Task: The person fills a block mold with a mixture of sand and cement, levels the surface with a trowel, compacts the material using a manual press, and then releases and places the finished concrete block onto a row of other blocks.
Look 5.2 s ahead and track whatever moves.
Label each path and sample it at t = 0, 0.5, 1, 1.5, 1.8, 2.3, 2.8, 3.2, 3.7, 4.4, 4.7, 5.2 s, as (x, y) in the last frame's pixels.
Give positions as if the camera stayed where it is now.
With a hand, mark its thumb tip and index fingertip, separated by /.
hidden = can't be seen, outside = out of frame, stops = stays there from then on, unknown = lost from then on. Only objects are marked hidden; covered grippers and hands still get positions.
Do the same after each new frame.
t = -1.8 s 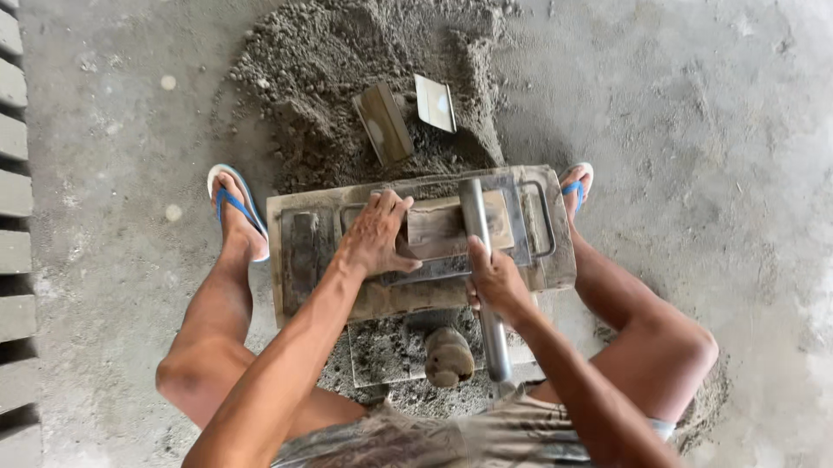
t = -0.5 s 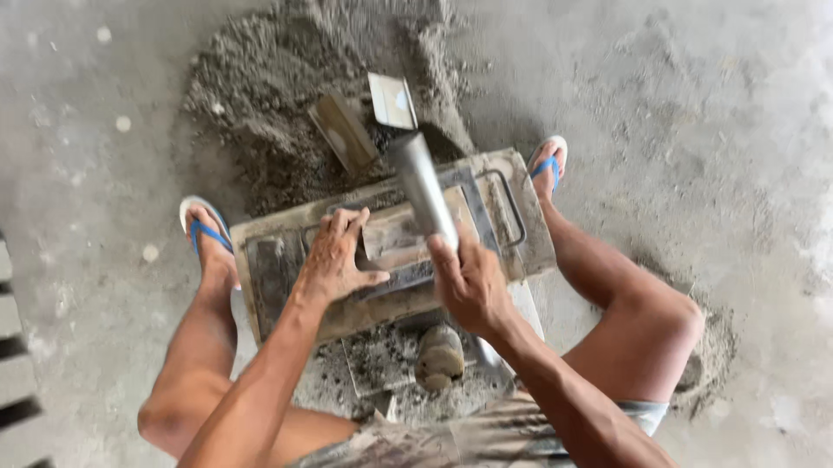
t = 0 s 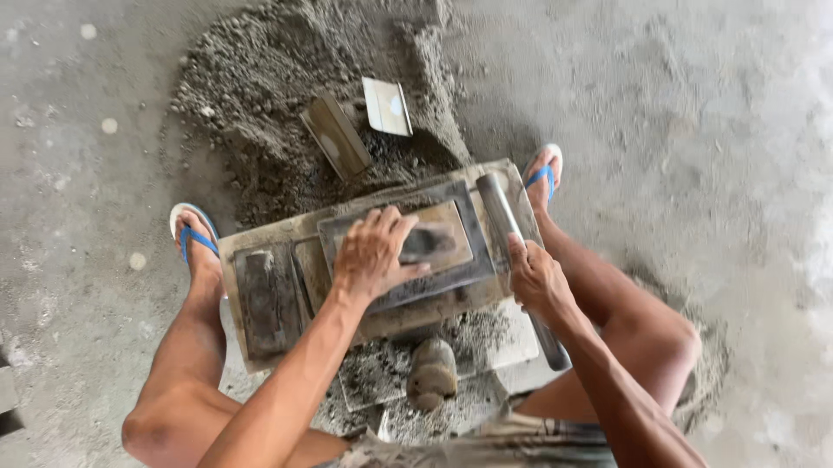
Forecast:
steel pipe: (523, 270) (504, 228) stops
wooden press block with handle: (414, 243) (411, 218) (129, 373) (264, 460) hidden hidden hidden hidden hidden hidden hidden (280, 440)
rectangular steel trowel: hidden hidden hidden hidden hidden hidden hidden hidden (742, 280) (798, 283) (723, 259) (560, 322)
left hand: (426, 274)/(410, 228) (413, 256)/(397, 221) (144, 410)/(83, 413) (243, 445)/(217, 451) (253, 267)/(236, 243) (404, 268)/(409, 234) (379, 137)/(369, 126) (374, 121)/(373, 137) (730, 220)/(716, 229) (717, 257)/(703, 258) (630, 265)/(611, 278) (570, 338)/(567, 349)
right hand: (509, 243)/(513, 278) (457, 246)/(427, 213) (117, 417)/(49, 413) (136, 455)/outside (372, 267)/(359, 251) (427, 238)/(415, 201) (444, 117)/(434, 115) (435, 106)/(429, 108) (750, 256)/(743, 255) (764, 297)/(763, 311) (714, 258)/(704, 260) (560, 324)/(550, 318)

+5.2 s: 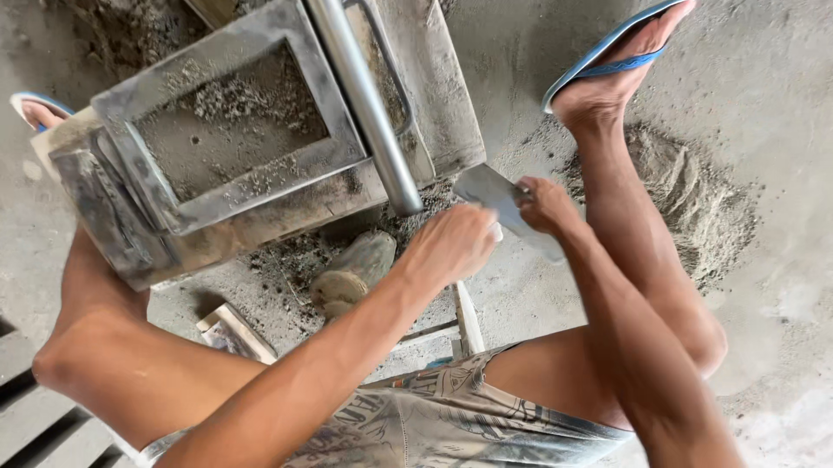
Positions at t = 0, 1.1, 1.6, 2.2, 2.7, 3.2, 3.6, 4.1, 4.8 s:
rectangular steel trowel: (510, 211) (463, 219) (457, 231) (396, 350) (262, 333) (427, 258) (413, 225) (435, 224) (259, 318)
left hand: (486, 238)/(481, 253) (374, 247)/(374, 245) (366, 243)/(374, 237) (247, 285)/(272, 279) (115, 294)/(163, 283) (304, 270)/(316, 268) (341, 255)/(345, 239) (322, 263)/(331, 244) (157, 290)/(202, 262)
right hand: (520, 212)/(511, 204) (468, 218)/(454, 213) (454, 224)/(444, 219) (414, 287)/(405, 274) (342, 243)/(352, 229) (455, 233)/(450, 224) (432, 210)/(434, 213) (447, 213)/(442, 213) (354, 240)/(351, 216)

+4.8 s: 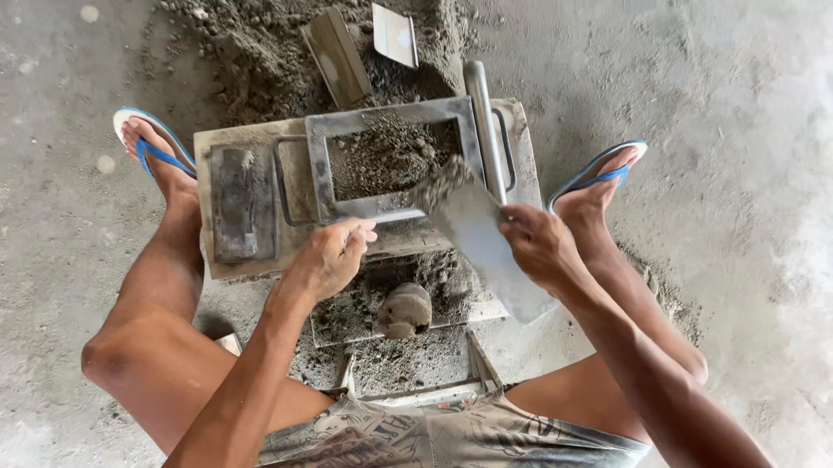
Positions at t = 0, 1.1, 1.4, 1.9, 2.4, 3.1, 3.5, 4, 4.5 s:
rectangular steel trowel: (492, 244) (481, 160) (503, 158) (440, 154) (750, 205) (567, 245) (724, 327) (550, 170) (484, 156)
left hand: (362, 236)/(377, 233) (428, 163)/(400, 118) (480, 169)/(462, 116) (396, 165)/(372, 121) (646, 192)/(653, 152) (664, 179)/(642, 165) (694, 224)/(697, 203) (401, 168)/(387, 126) (312, 164)/(306, 122)
right hand: (507, 234)/(497, 222) (500, 157)/(508, 141) (523, 156)/(530, 141) (466, 154)/(466, 142) (758, 224)/(766, 223) (563, 251)/(560, 256) (699, 336)/(706, 340) (539, 195)/(560, 182) (497, 159)/(508, 138)

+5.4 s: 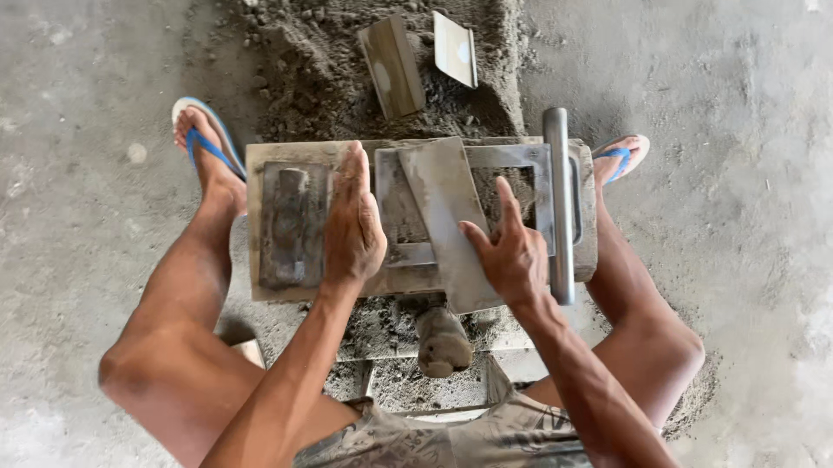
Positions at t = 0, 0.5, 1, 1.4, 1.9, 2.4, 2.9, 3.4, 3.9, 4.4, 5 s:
rectangular steel trowel: (456, 224) (550, 215) (555, 162) (552, 184) (453, 227) (565, 165) (540, 199) (402, 232) (558, 228) (831, 361) (734, 371)
left hand: (368, 206)/(368, 161) (423, 202)/(422, 159) (427, 176)/(415, 131) (382, 222)/(377, 166) (392, 210)/(389, 161) (427, 200)/(425, 157) (414, 204)/(415, 161) (321, 220)/(315, 172) (481, 222)/(487, 178) (798, 343)/(806, 324) (707, 165)/(712, 161)
right hand: (466, 237)/(501, 192) (569, 218)/(601, 182) (565, 177)/(568, 149) (557, 205)/(572, 179) (466, 234)/(487, 213) (585, 176)/(598, 176) (551, 209)/(567, 201) (410, 241)/(437, 216) (585, 238)/(615, 224) outside (592, 298)/(585, 272)

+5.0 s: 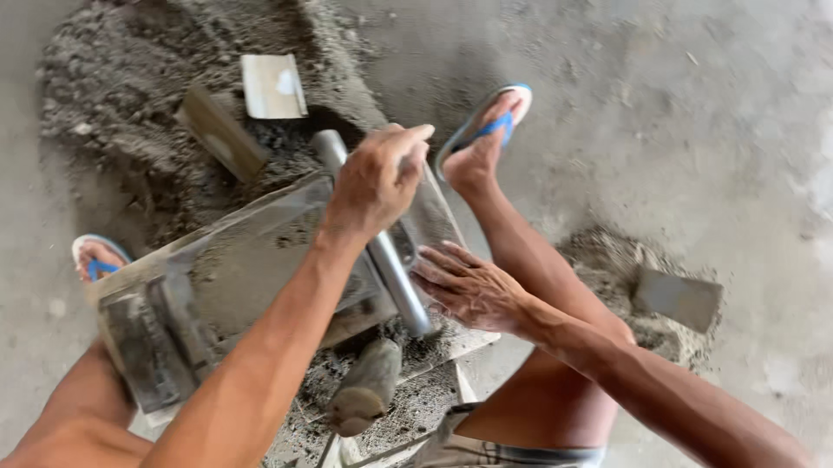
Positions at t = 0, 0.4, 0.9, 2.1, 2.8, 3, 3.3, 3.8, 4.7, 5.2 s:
steel pipe: (376, 237) (376, 237) (376, 237) (373, 239) (304, 282) (261, 321) (214, 306) (251, 336) (280, 313) (262, 305)
dark metal press plate with handle: (146, 344) (146, 344) (146, 344) (283, 272) (280, 267) (267, 276) (272, 278) (274, 277) (274, 271) (284, 270)
left hand: (425, 154)/(440, 142) (241, 172)/(252, 152) (133, 339)/(86, 363) (298, 304)/(268, 270) (296, 303)/(259, 251) (251, 344)/(196, 272) (249, 354)/(199, 285) (243, 350)/(191, 284) stops
right hand: (440, 310)/(421, 287) (351, 127)/(348, 115) (176, 342)/(179, 335) (398, 261)/(404, 248) (254, 276)/(290, 286) (213, 331)/(242, 334) (173, 327)/(187, 346) (171, 335)/(224, 360) (222, 328)/(265, 339) (213, 294)/(232, 329)

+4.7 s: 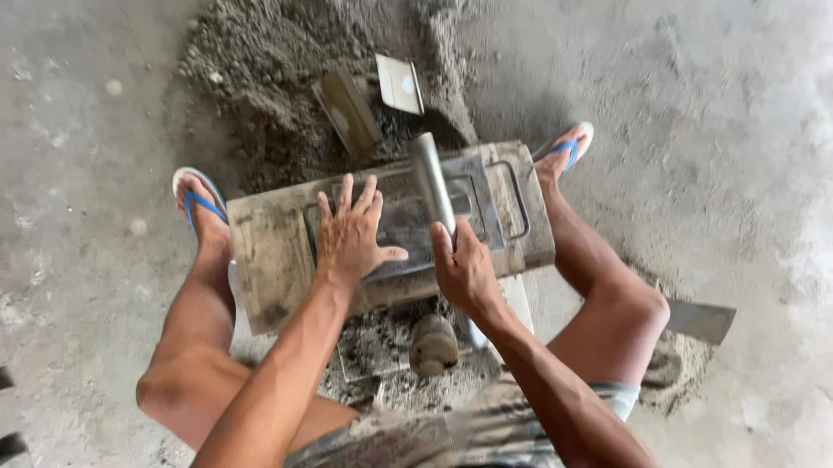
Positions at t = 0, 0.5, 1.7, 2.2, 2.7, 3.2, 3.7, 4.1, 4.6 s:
steel pipe: (450, 241) (469, 222) (446, 256) (454, 247) (431, 263) (546, 225) (523, 225) stops
metal block mold with side handles: (414, 221) (414, 221) (414, 221) (414, 221) (414, 221) (418, 239) (416, 222) (432, 279) (423, 266)
dark metal press plate with handle: (411, 221) (417, 223) (407, 234) (414, 230) (412, 220) (419, 234) (417, 221) (432, 279) (422, 266)
left hand: (409, 266)/(378, 205) (405, 267)/(380, 206) (391, 274)/(367, 217) (393, 268)/(371, 212) (396, 274)/(368, 214) (313, 217)/(314, 233) (313, 207)/(319, 222) (327, 266)/(328, 282) (364, 189)/(348, 209)
right hand: (428, 234)/(433, 258) (461, 199)/(451, 231) (433, 240)/(435, 267) (441, 230)/(443, 262) (418, 257)/(430, 281) (544, 204)/(539, 230) (529, 199)/(530, 173) (494, 193)/(490, 194) (528, 280)/(518, 277)

